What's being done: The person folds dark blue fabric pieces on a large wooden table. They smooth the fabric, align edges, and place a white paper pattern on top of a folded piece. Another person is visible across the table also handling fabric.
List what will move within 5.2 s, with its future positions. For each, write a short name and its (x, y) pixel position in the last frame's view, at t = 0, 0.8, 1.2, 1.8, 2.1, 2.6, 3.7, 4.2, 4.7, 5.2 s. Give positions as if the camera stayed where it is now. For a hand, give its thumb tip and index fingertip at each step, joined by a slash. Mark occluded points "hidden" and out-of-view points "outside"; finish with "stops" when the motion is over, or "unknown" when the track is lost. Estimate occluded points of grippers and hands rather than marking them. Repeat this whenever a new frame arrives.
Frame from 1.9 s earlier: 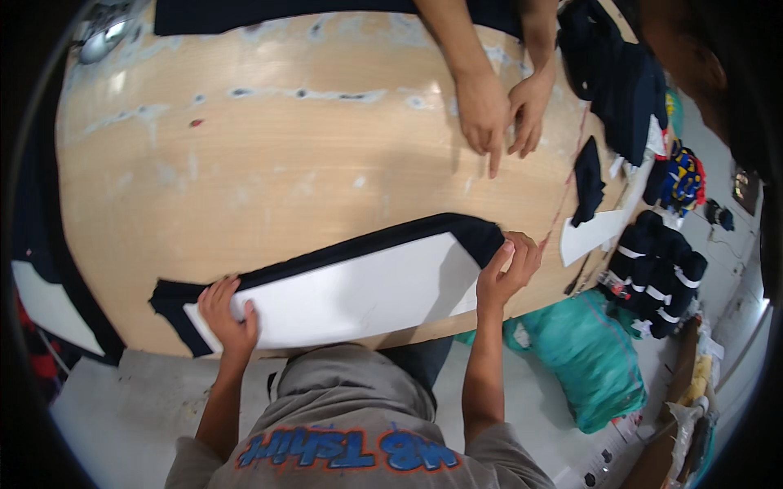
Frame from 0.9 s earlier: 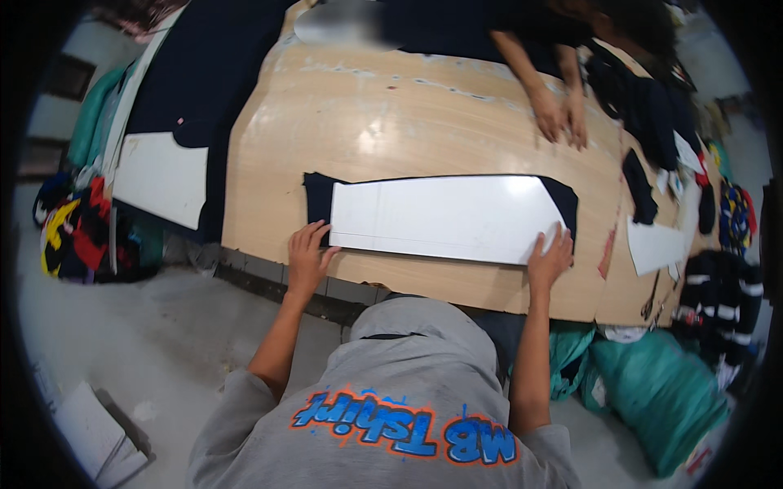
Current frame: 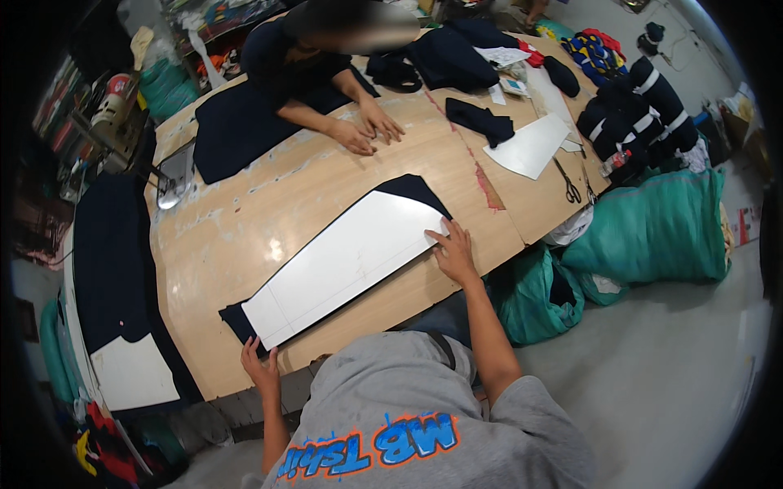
left hand: (275, 350)/(258, 340) (275, 350)/(257, 340) (273, 348)/(256, 339) (275, 347)/(256, 338) (274, 342)/(256, 334) (260, 339)/(243, 338) (420, 301)/(412, 292) (428, 317)/(416, 304) (425, 312)/(415, 303) (426, 310)/(417, 302)
right hand: (439, 250)/(430, 230) (435, 244)/(429, 229) (423, 251)/(419, 234) (431, 274)/(446, 249) (429, 281)/(444, 250) (441, 292)/(443, 264) (559, 187)/(555, 182) (634, 96)/(646, 82) (630, 100)/(637, 105) (624, 104)/(634, 104)

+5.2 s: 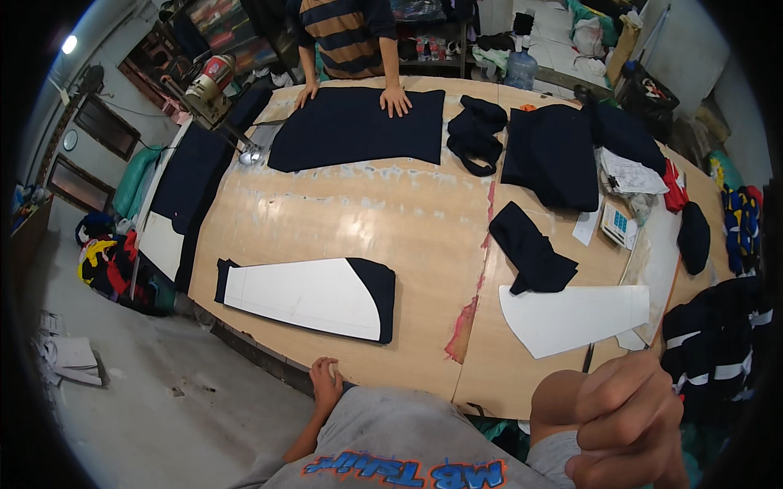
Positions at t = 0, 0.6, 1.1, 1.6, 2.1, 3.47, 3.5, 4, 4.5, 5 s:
flat dark blue fabric offcut: (531, 249) (531, 249) (531, 249) (539, 250) (569, 257) stops
bunch of dark blue fabric scraps: (476, 134) (476, 134) (476, 134) (476, 134) (476, 134) (483, 136) (482, 140) (476, 251) (520, 460) outside
left hand: (337, 373)/(334, 362) (336, 374)/(334, 362) (337, 366)/(342, 359) (431, 281)/(435, 267) (439, 239)/(431, 221) (441, 241)/(432, 223) (440, 240)/(432, 223) (438, 235)/(432, 219) (444, 232)/(432, 212) (460, 395)/(469, 395)

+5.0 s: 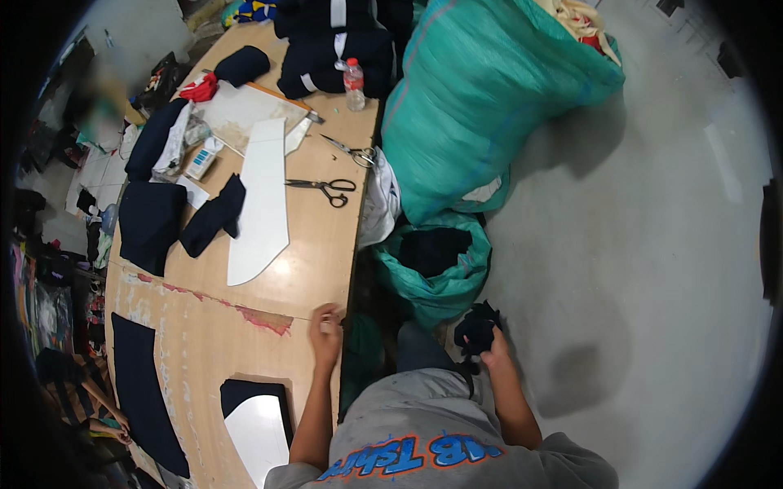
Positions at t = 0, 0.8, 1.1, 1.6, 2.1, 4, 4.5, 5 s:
bunch of dark blue fabric scraps: (477, 330) (449, 253) (432, 294) hidden hidden hidden hidden hidden
small open green sack: (434, 265) (427, 266) (441, 269) (448, 262) (441, 262) hidden hidden (402, 375)
left hand: (329, 318)/(329, 308) (392, 304)/(392, 301) (425, 321)/(430, 314) (432, 309)/(433, 302) (393, 324)/(392, 316) unknown
right hand: (492, 321)/(483, 317) (460, 247)/(452, 247) (416, 304)/(420, 301) (486, 248)/(495, 230) (473, 255)/(466, 253) (320, 352)/(297, 309) (340, 338)/(316, 326) (412, 409)/(406, 403)

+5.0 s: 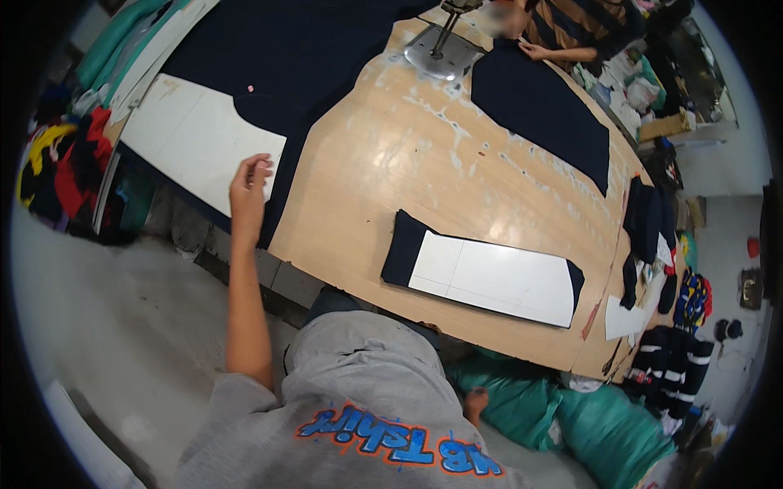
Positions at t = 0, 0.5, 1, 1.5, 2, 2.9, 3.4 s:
small pink tailor's chalk: (251, 88) (251, 88) (255, 90) (316, 148) (415, 243) hidden hidden
left hand: (263, 163)/(269, 158) (251, 90)/(234, 83) (251, 97)/(244, 92) (294, 107)/(290, 104) (405, 258)/(420, 237) (396, 258)/(395, 256) (400, 271)/(404, 259)
right hand: (473, 393)/(476, 388) (466, 315)/(467, 310) (436, 260)/(444, 248) (436, 250)/(437, 241) (414, 251)/(407, 253) (461, 314)/(457, 315) (438, 342)/(435, 344)

